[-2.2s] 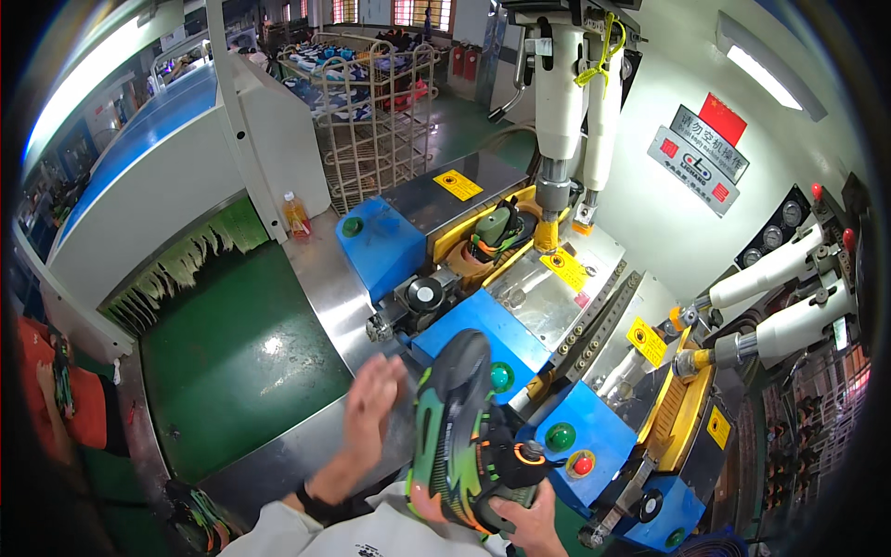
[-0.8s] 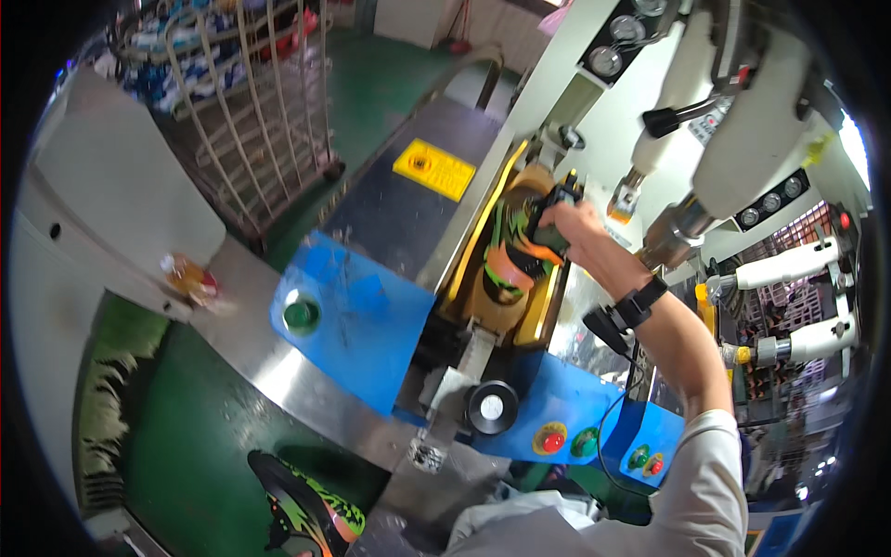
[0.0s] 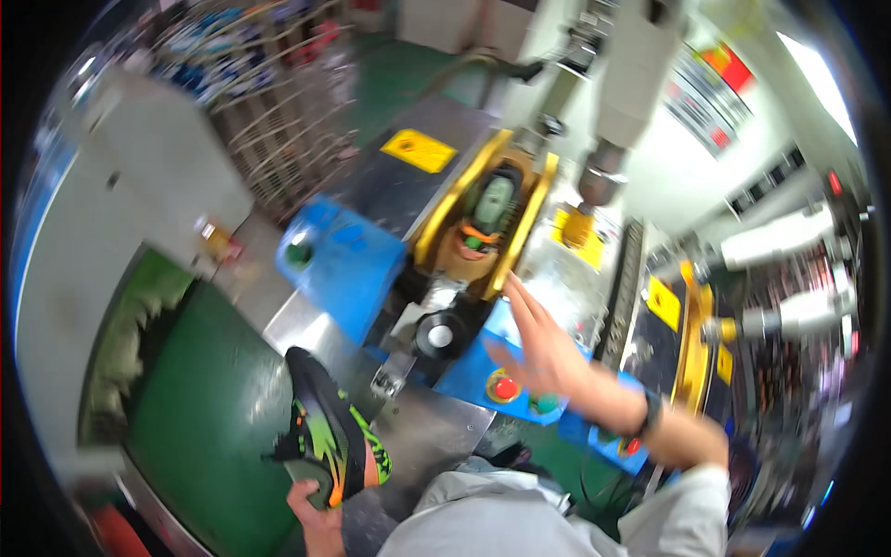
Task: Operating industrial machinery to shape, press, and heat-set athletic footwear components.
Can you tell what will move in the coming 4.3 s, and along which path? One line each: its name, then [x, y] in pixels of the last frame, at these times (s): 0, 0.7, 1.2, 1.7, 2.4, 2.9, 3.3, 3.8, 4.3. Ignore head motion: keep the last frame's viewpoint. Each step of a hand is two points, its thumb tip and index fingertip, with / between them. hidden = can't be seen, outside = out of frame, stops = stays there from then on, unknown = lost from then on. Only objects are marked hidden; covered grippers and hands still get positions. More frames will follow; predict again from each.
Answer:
black and green sneaker with orange heel: [331, 432] [331, 549] [277, 527] [269, 519] outside outside outside outside hidden
black and green sneaker with orange heel: [247, 554] [247, 554] [247, 554] outside outside hidden outside hidden hidden
left hand: [309, 485]/[309, 455] outside/[313, 531] [334, 526]/[292, 520] [340, 548]/[302, 532] outside outside outside outside [346, 524]/[318, 493]
right hand: [493, 347]/[511, 283] [464, 530]/[453, 513] outside/[267, 534] outside/[235, 549] outside unknown

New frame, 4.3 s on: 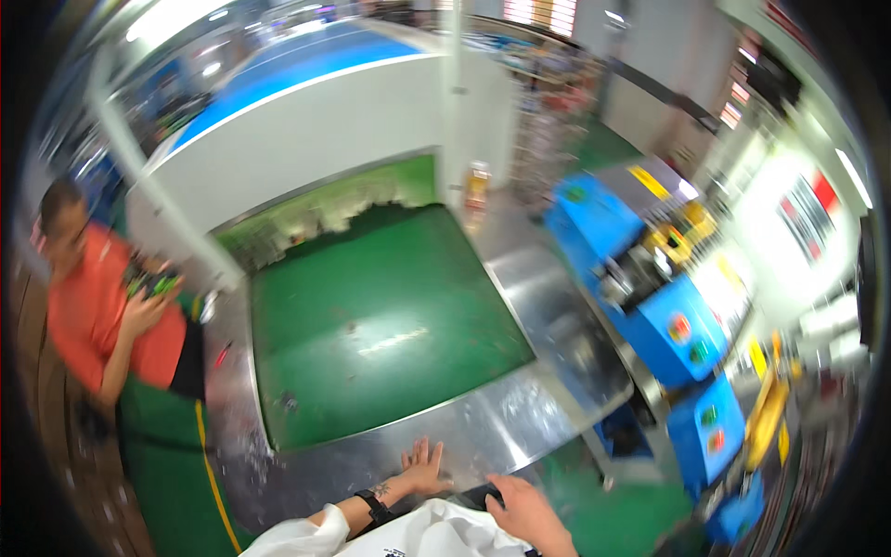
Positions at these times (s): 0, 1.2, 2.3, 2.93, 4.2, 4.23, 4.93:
left hand: [448, 483]/[437, 443] [429, 456]/[407, 437] [427, 455]/[402, 441] [427, 449]/[393, 432] [426, 448]/[408, 433] [424, 447]/[406, 432] [421, 439]/[401, 424]
right hand: [489, 499]/[493, 478] [521, 440]/[540, 400] unknown

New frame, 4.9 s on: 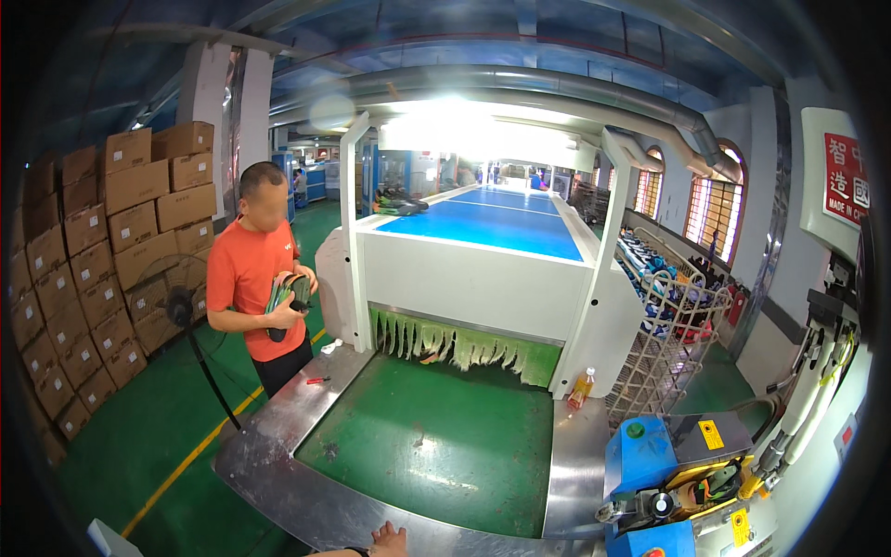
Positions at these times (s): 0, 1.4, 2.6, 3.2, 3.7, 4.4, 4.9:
black and green sneaker with orange heel: [287, 302] [287, 302] [350, 324] [492, 475] hidden hidden hidden
left hand: [401, 547]/[395, 527] outside/[402, 536] [338, 488]/[337, 483] [430, 493]/[458, 486] outside outside outside
right hand: outside outside [399, 419]/[407, 409] [451, 546]/[473, 539] unknown

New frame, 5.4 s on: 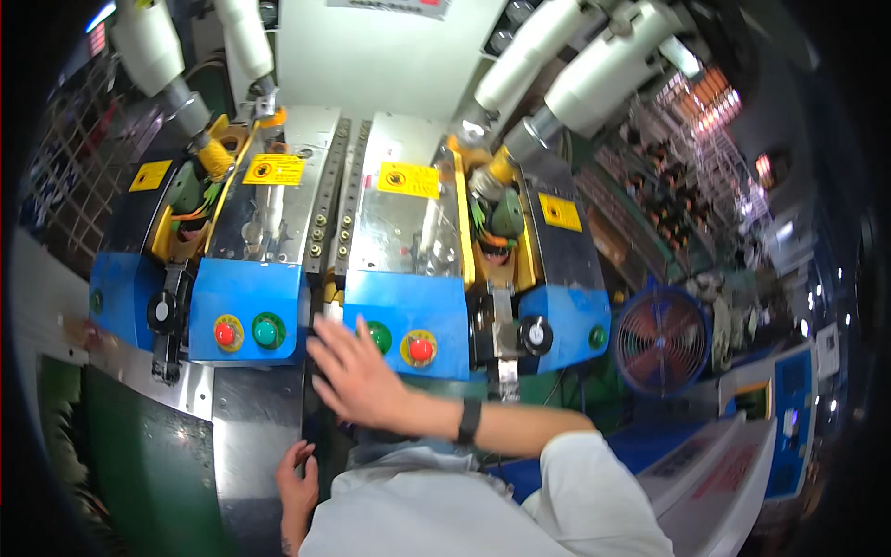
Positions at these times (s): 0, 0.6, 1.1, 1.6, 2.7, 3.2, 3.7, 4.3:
black and green sneaker with orange heel: [195, 198] [195, 198] [193, 197] [95, 391] outside stops
black and green sneaker with orange heel: hidden hidden hidden hidden hidden hidden [113, 447] [172, 547]
left hand: [311, 461]/[304, 443] [191, 413]/[148, 394] [196, 195]/[205, 181] [108, 463]/[85, 422] outside [181, 542]/[170, 538] [188, 553]/[177, 549] [183, 556]/[183, 529]
right hand: [319, 386]/[316, 346] [382, 451]/[372, 430] [402, 467]/[410, 455] [379, 443]/[381, 433] [204, 509]/[193, 498] [82, 401]/[80, 386] [123, 450]/[111, 427] [189, 545]/[155, 504]

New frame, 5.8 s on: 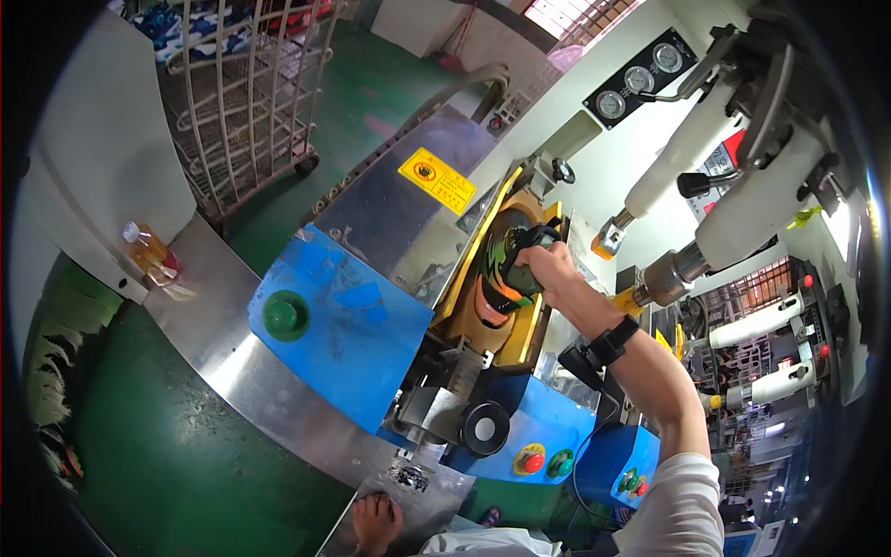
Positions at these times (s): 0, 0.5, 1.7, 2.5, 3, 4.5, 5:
black and green sneaker with orange heel: hidden [692, 403] hidden hidden hidden [627, 382] [652, 436]
black and green sneaker with orange heel: [510, 267] [506, 264] [545, 281] stops
black and green sneaker with orange heel: hidden hidden hidden hidden [160, 538] [648, 497] [660, 499]
left hand: [393, 505]/[385, 495] [390, 500]/[383, 495] outside [175, 549]/[157, 542] [180, 553]/[163, 546] [651, 402]/[645, 384] [665, 455]/[661, 435]
right hand: [516, 255]/[527, 258] [512, 245]/[523, 250] outside [101, 503]/[72, 470] [168, 543]/[163, 515] [637, 548]/[634, 541] [660, 528]/[659, 514]

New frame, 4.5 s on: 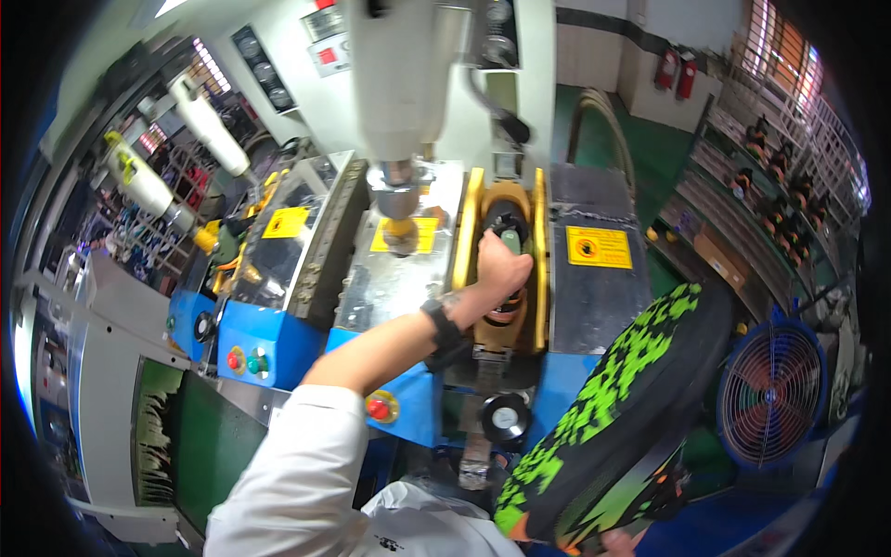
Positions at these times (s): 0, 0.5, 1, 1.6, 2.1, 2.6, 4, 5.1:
black and green sneaker with orange heel: [505, 258] [481, 315] [287, 487] [309, 471] [302, 471] [294, 512] [278, 555] hidden
black and green sneaker with orange heel: [613, 425] [607, 429] [525, 268] [509, 277] [506, 266] hidden hidden hidden
left hand: [524, 264]/[503, 247] [432, 337]/[439, 307] [297, 529]/[292, 515] [307, 481]/[308, 460] [295, 495]/[297, 471] [327, 521]/[308, 519] outside/[251, 556] outside
right hand: [596, 534]/[598, 517] [618, 496]/[634, 462] [532, 247]/[536, 240] [510, 276]/[537, 256] [345, 376]/[345, 345] [358, 474]/[353, 469] outside outside

